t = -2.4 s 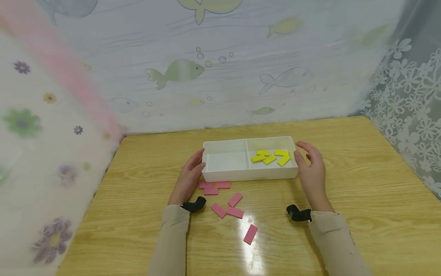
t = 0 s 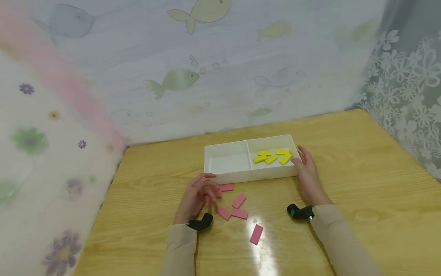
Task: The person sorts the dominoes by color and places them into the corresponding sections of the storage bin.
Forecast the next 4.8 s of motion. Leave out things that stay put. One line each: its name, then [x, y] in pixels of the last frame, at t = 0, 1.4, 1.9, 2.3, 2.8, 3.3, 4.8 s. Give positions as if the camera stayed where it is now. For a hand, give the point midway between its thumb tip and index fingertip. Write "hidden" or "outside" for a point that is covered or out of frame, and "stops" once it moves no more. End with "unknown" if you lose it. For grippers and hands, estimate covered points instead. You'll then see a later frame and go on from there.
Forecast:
left hand: [209, 179] [249, 186] [258, 213] [259, 226] [264, 239] [265, 234] [264, 241]

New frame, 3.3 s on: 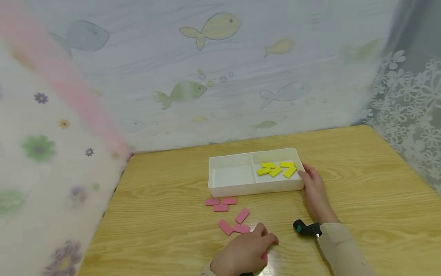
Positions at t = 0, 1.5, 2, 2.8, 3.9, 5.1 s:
pink domino: [265, 257] [266, 251] [266, 247] [271, 248] [237, 179] [240, 170]
left hand: [269, 250] [268, 258] [269, 254] [273, 253] [234, 189] [240, 177]

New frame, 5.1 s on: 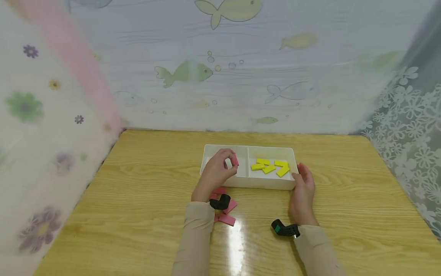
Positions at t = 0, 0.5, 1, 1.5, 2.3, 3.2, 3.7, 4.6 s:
left hand: [233, 167] [234, 166] [236, 163] [237, 156] [230, 152] [220, 160] [220, 179] [230, 208]

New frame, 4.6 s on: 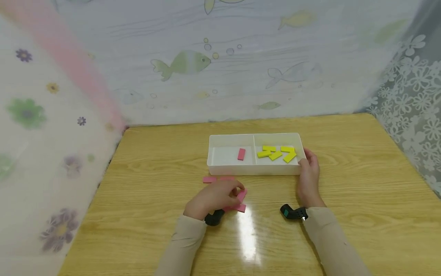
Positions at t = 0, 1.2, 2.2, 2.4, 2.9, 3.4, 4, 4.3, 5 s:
pink domino: [239, 207] [245, 203] [246, 204] [246, 203] [244, 201] [246, 195] [243, 185] [243, 184] [236, 168]
pink domino: [241, 196] hidden [244, 188] stops
left hand: [238, 196] [241, 201] [244, 203] [243, 204] [242, 198] [243, 191] [239, 180] [238, 180] [233, 171]

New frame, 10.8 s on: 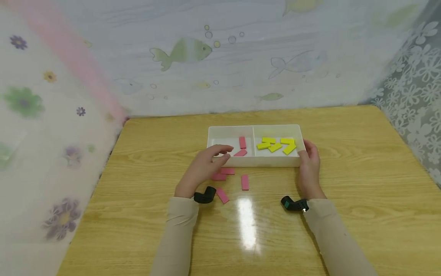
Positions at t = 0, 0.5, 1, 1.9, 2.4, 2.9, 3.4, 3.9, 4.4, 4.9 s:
pink domino: [245, 182] [245, 182] [245, 182] [245, 182] [245, 182] [245, 183] [251, 185] [252, 178] [249, 174] [244, 164]
left hand: [230, 153] [219, 151] [209, 161] [239, 178] [241, 184] [242, 185] [249, 188] [251, 179] [248, 175] [242, 163]

